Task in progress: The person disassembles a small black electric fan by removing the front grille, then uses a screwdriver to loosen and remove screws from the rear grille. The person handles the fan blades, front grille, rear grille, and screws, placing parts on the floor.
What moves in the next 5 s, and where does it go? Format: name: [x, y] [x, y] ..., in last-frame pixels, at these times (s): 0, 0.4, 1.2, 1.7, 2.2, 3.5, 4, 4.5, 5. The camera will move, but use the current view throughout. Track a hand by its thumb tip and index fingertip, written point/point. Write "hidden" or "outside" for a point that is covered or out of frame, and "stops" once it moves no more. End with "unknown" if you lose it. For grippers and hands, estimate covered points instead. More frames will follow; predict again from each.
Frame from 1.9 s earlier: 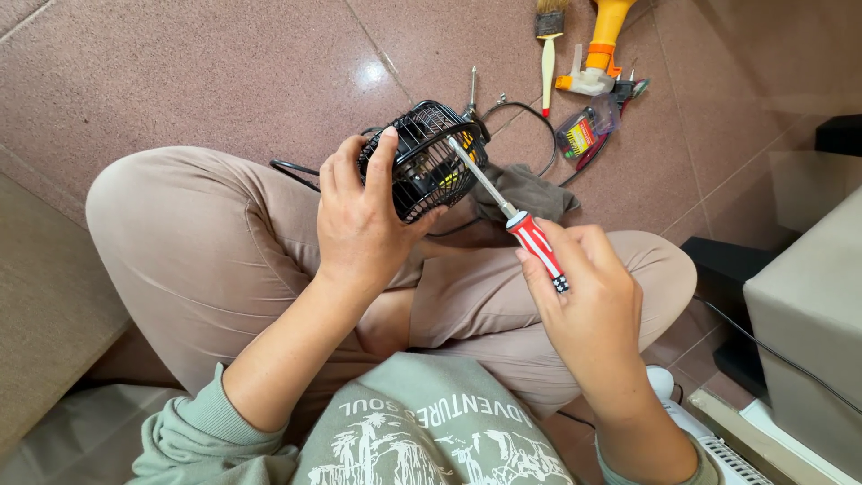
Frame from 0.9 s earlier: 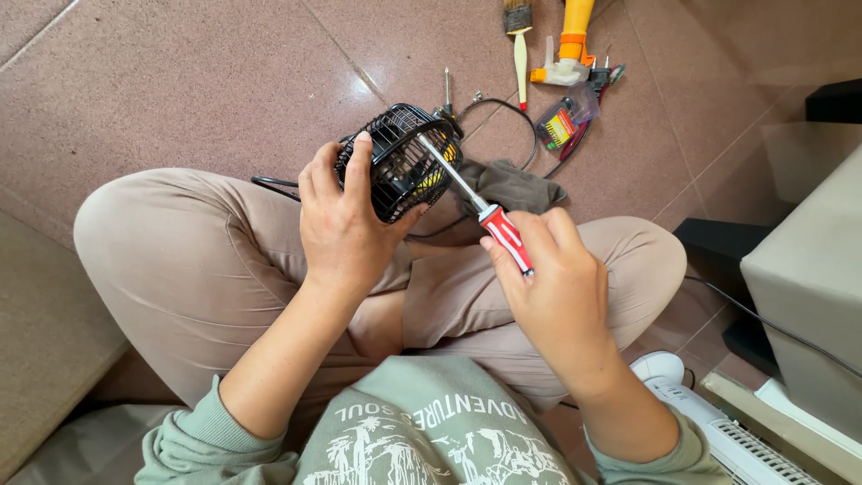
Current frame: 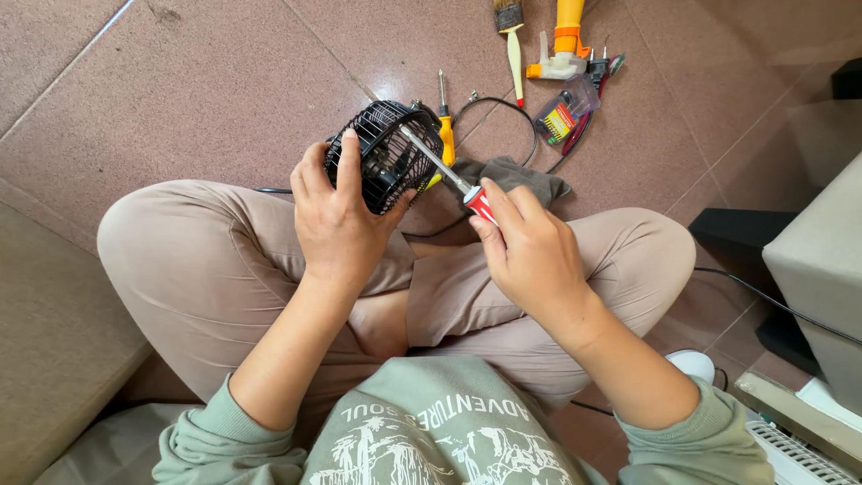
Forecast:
red and white striped screwdriver: [470, 193] [462, 179] [484, 169] [470, 173] [468, 169] [470, 165] [463, 171] [476, 160] [471, 158]
left hand: [407, 197]/[350, 135] [401, 186]/[349, 121] [398, 184]/[347, 118] [401, 179]/[352, 107] [402, 178]/[354, 109] stops
right hand: [475, 221]/[484, 185] [467, 208]/[476, 194] [496, 196]/[503, 175] [481, 197]/[486, 174] [480, 194]/[483, 168] [480, 194]/[487, 163] [479, 174]/[461, 182] [481, 188]/[487, 149] [482, 163]/[478, 182]

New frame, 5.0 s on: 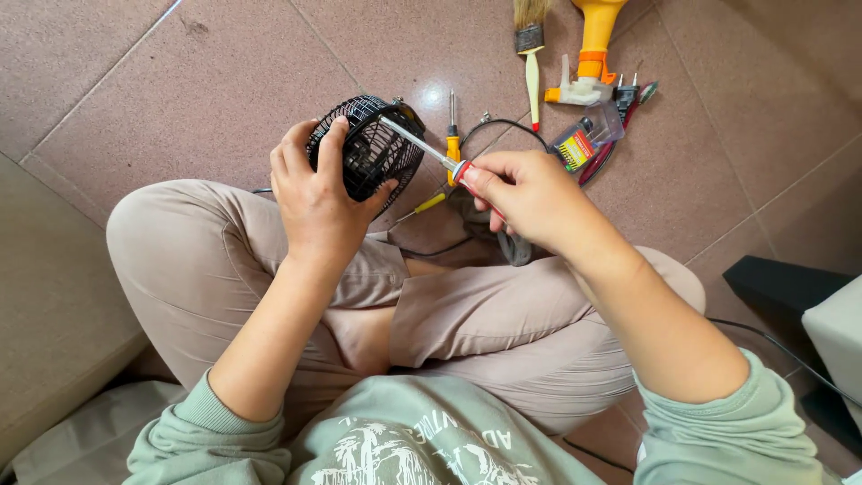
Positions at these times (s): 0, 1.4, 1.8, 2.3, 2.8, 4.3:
small black electric fan: [365, 154] [370, 142] [357, 163] [351, 136] [343, 131] [338, 164]
red and white striped screwdriver: [459, 170] [433, 93] [388, 126] [382, 162] [485, 150] [385, 100]
left hand: [388, 185]/[341, 122] [399, 186]/[320, 104] [381, 227]/[268, 154] [356, 204]/[273, 135] [359, 193]/[276, 133] [330, 170]/[299, 99]
right hand: [469, 175]/[467, 194] [452, 180]/[463, 139] [402, 176]/[411, 107] [427, 129]/[439, 82] [508, 127]/[531, 100] [488, 120]/[499, 116]

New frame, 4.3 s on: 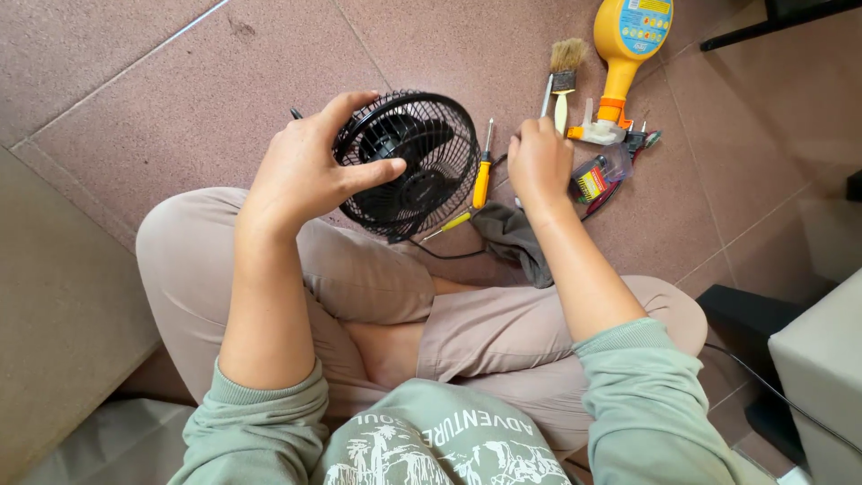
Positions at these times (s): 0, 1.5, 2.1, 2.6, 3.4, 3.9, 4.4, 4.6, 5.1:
small black electric fan: [404, 164] [413, 186] [407, 185] [386, 160] [383, 103] [202, 88] [438, 147] [455, 170] [441, 160]
left hand: [399, 169]/[373, 98] [420, 213]/[422, 132] [422, 207]/[421, 127] [371, 164]/[357, 96] [274, 77]/[285, 43] [101, 99]/[143, 54] [391, 160]/[445, 175] [422, 185]/[468, 199] [363, 157]/[425, 156]
right hand: [512, 140]/[522, 137] [444, 149]/[456, 145] [449, 145]/[452, 141] [523, 110]/[525, 108] [516, 83]/[506, 50] [475, 106]/[471, 102] [510, 152]/[514, 78] [517, 152]/[520, 106] [510, 140]/[504, 130]

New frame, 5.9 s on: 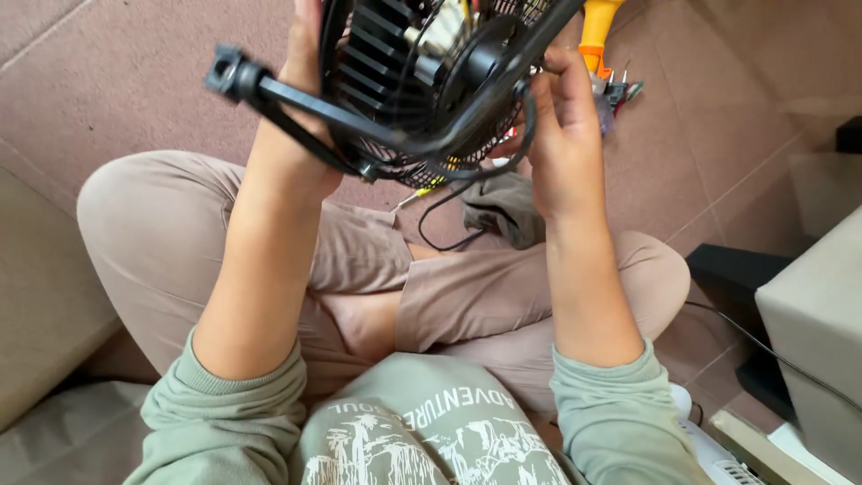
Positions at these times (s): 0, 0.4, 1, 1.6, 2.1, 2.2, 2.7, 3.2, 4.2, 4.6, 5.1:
small black electric fan: [431, 70] [422, 80] [336, 62] [251, 37] [333, 63] [351, 63] [350, 78] [352, 76] [355, 61] [363, 65] [360, 70]
small silver screw: hidden hidden hidden hidden hidden [486, 57] [455, 79] [452, 77] [455, 84] [463, 87] [464, 87]
left hand: [311, 24]/outside [282, 2]/outside [145, 50]/[207, 3] [202, 106]/[231, 48] [351, 128]/[269, 32] [368, 136]/[301, 33] [358, 165]/[353, 62] [324, 85]/[263, 56] [330, 97]/[269, 37] [329, 88]/[277, 46] [324, 95]/[288, 45]
right hand: [546, 78]/[531, 56] [537, 85]/[527, 66] [523, 13]/[512, 20] [476, 154]/[476, 156] [496, 79]/[497, 78] [496, 65]/[494, 62] [458, 79]/[453, 78] [455, 78]/[455, 73] [456, 87]/[460, 81] [466, 90]/[470, 85] [465, 90]/[468, 87]

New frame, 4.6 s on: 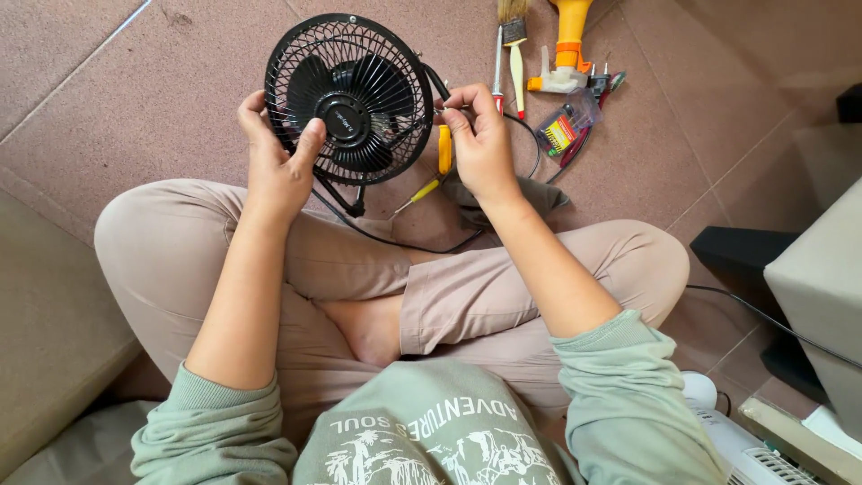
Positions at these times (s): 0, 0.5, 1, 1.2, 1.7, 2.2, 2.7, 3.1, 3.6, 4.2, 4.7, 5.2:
red and white striped screwdriver: [497, 94] [497, 94] [497, 94] [497, 94] [497, 94] [497, 94] [497, 94] [497, 94] [497, 94] [497, 94] [498, 97] [486, 196]
small silver screw: [442, 109] [442, 109] [447, 107] [444, 107] [423, 110] [417, 120] stops
left hand: [320, 123]/[272, 92] [315, 130]/[282, 89] [329, 146]/[273, 84] [334, 145]/[275, 85] [322, 127]/[271, 84] [320, 128]/[275, 90] [323, 130]/[273, 89] stops
right hand: [445, 111]/[448, 107] [443, 112]/[445, 108] [450, 109]/[453, 106] [447, 109]/[448, 106] [432, 115]/[437, 111] [420, 127]/[427, 121] [422, 124]/[427, 122] [422, 130]/[430, 124] [428, 131]/[432, 127] [476, 96]/[480, 94] [489, 118]/[513, 107] [492, 215]/[500, 194]

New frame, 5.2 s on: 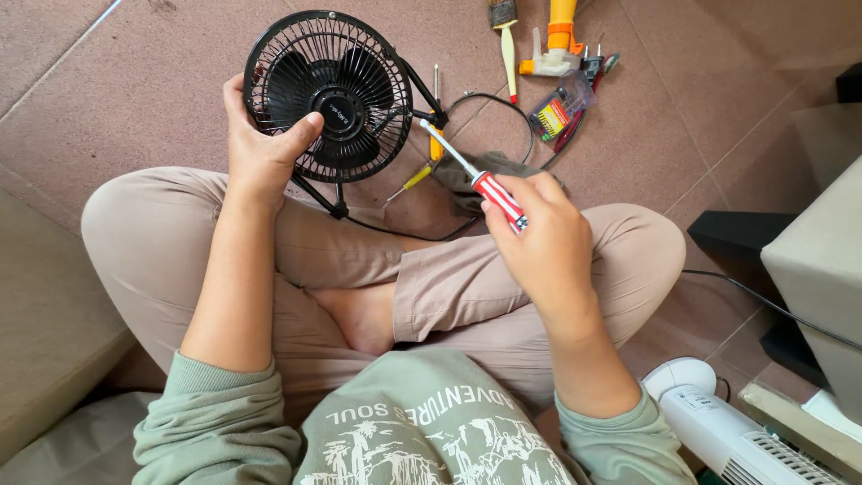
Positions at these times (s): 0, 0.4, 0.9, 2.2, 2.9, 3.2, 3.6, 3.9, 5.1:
red and white striped screwdriver: [481, 181] [472, 174] [469, 170] [472, 166] [479, 164] [486, 165] [478, 169] [471, 172] [471, 166]
small silver screw: [405, 110] [407, 110] [411, 112] [418, 124] stops
left hand: [317, 119]/[262, 71] [318, 119]/[262, 67] [323, 119]/[264, 67] [339, 128]/[278, 73] [333, 126]/[273, 68] [335, 129]/[277, 70] [336, 133]/[280, 73] [337, 132]/[280, 73] [344, 126]/[281, 70]
right hand: [486, 200]/[494, 178] [475, 198]/[486, 175] [473, 194]/[483, 173] [476, 178]/[486, 161] [466, 187]/[484, 172] [479, 179]/[490, 172] [475, 189]/[483, 179] [463, 189]/[478, 181] [457, 177]/[473, 176]

